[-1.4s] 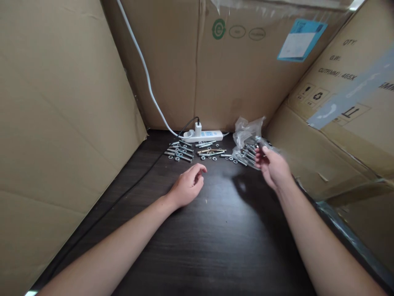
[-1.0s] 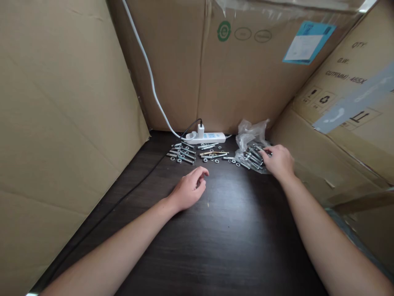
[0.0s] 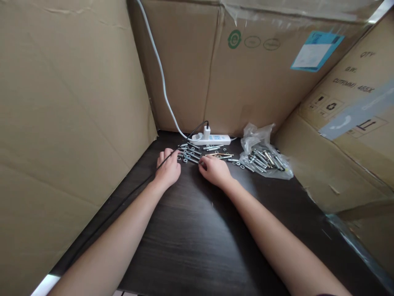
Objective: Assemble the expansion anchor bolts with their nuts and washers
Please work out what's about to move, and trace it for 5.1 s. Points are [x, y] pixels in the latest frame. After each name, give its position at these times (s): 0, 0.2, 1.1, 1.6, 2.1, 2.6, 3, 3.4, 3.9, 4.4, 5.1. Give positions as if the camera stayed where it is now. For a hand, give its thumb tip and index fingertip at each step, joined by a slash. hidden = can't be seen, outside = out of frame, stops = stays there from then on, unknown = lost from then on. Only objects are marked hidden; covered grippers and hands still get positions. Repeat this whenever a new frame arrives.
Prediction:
silver threaded bolt: [192, 161] [191, 160] [213, 169] [225, 178] [226, 176] [225, 176] [225, 176] [223, 177] [220, 187] [219, 190] [226, 177]
metal expansion sleeve: hidden hidden hidden hidden hidden [194, 162] [205, 170] [208, 173] [215, 187] [216, 191] [226, 178]
silver hex nut: hidden hidden hidden [194, 167] [207, 180] [203, 182] stops
left hand: [176, 164]/[181, 155] [172, 162]/[177, 153] [184, 162]/[186, 162] [193, 168]/[196, 167] [205, 180]/[209, 179] [193, 166]/[196, 165] [204, 172]/[207, 171] [210, 178]/[212, 176] [219, 191]/[219, 187] [219, 194]/[223, 191] [199, 177]/[201, 176]
right hand: [202, 166]/[201, 165] [195, 164]/[197, 161] [221, 175]/[220, 175] [233, 181]/[231, 182] [232, 181]/[231, 182] [232, 181]/[231, 183] [232, 182]/[230, 182] [231, 183]/[229, 183] [224, 191]/[221, 189] [223, 192]/[218, 195] [232, 182]/[228, 185]

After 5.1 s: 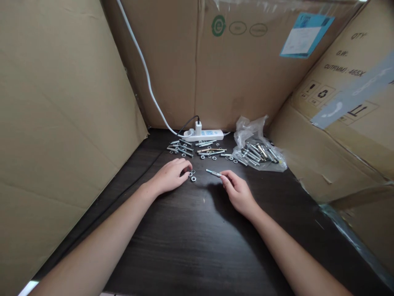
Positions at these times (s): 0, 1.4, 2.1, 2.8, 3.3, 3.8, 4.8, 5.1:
silver threaded bolt: [214, 173] [210, 176] [209, 179] [210, 187] [219, 184] [218, 187] stops
metal expansion sleeve: [216, 173] [213, 177] [211, 179] [218, 182] [223, 185] [222, 188] hidden hidden
flat metal washer: [191, 174] [201, 173] [205, 178] [211, 180] [215, 182] [213, 185] hidden hidden
small spring washer: [193, 172] [193, 172] [193, 172] [193, 172] [193, 172] [197, 175] [209, 185] [210, 185]
left hand: [189, 174]/[191, 173] [200, 174]/[201, 176] [203, 180]/[204, 179] [211, 191]/[213, 189] [192, 171]/[194, 169] [198, 172]/[196, 175] [210, 188]/[209, 190] [211, 189]/[207, 190]
right hand: [222, 177]/[219, 181] [218, 179]/[215, 181] [217, 181]/[216, 184] [213, 187]/[213, 193] [215, 183]/[216, 188] stops

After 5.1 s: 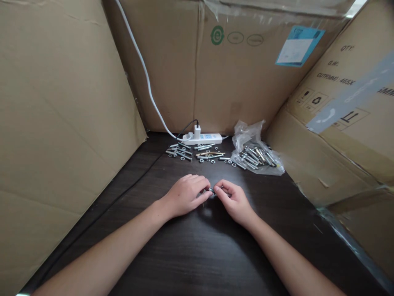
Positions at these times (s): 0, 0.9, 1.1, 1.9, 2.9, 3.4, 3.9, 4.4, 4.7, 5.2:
silver threaded bolt: [217, 192] [219, 193] [219, 193] [221, 188] [222, 185] stops
metal expansion sleeve: hidden [222, 194] [224, 194] [225, 190] [225, 188] [221, 184] stops
flat metal washer: hidden hidden [215, 192] hidden [217, 183] stops
small spring washer: [211, 189] [212, 191] [214, 191] hidden [216, 183] stops
left hand: [211, 194]/[207, 194] [210, 196]/[213, 194] [203, 188]/[203, 184] [197, 177]/[189, 180] [215, 183]/[212, 182] [212, 180]/[212, 181] [209, 175]/[211, 177] [209, 176]/[206, 186] [210, 180]/[211, 182] [210, 178]/[207, 187]
right hand: [215, 189]/[216, 195] [212, 192]/[213, 195] [212, 193]/[215, 195] [215, 187]/[217, 190] [216, 189]/[218, 186] [213, 184]/[215, 182] stops

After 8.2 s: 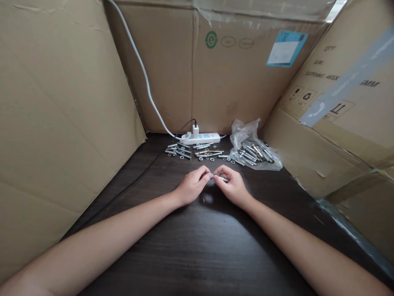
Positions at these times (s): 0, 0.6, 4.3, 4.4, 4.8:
metal expansion sleeve: [223, 179] [224, 179] [217, 181] stops

